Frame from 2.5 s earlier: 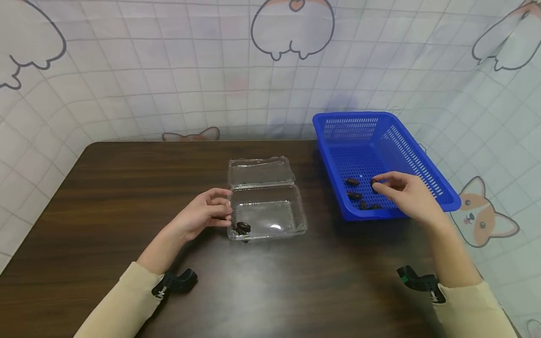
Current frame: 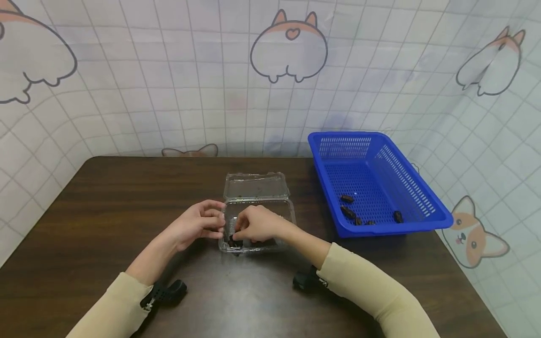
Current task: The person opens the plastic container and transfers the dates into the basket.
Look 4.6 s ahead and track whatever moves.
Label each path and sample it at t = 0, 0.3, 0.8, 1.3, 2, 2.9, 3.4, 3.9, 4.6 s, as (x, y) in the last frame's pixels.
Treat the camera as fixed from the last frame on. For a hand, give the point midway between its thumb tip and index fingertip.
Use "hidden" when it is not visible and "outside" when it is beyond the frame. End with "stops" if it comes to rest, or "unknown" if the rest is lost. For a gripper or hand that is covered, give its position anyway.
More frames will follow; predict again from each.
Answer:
dark brown date: (233, 238) (233, 238) (232, 229) (240, 219) (267, 201) (323, 178) (343, 182) (347, 194) hidden
right hand: (235, 233) (236, 237) (236, 227) (243, 219) (267, 202) (319, 179) (339, 182) (345, 189) (321, 186)

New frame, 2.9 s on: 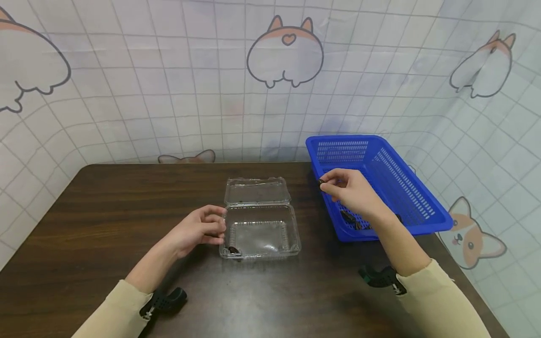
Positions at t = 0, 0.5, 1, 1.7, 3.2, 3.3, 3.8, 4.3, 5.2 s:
dark brown date: (322, 182) (342, 186) (347, 197) hidden (350, 214) stops
dark brown date: (233, 250) (233, 250) (233, 250) (233, 250) (233, 250) (233, 250) (233, 249) (233, 249) (249, 230)
right hand: (318, 184) (338, 186) (344, 193) (320, 190) (240, 240) (238, 240) (235, 248) (236, 248) (250, 229)

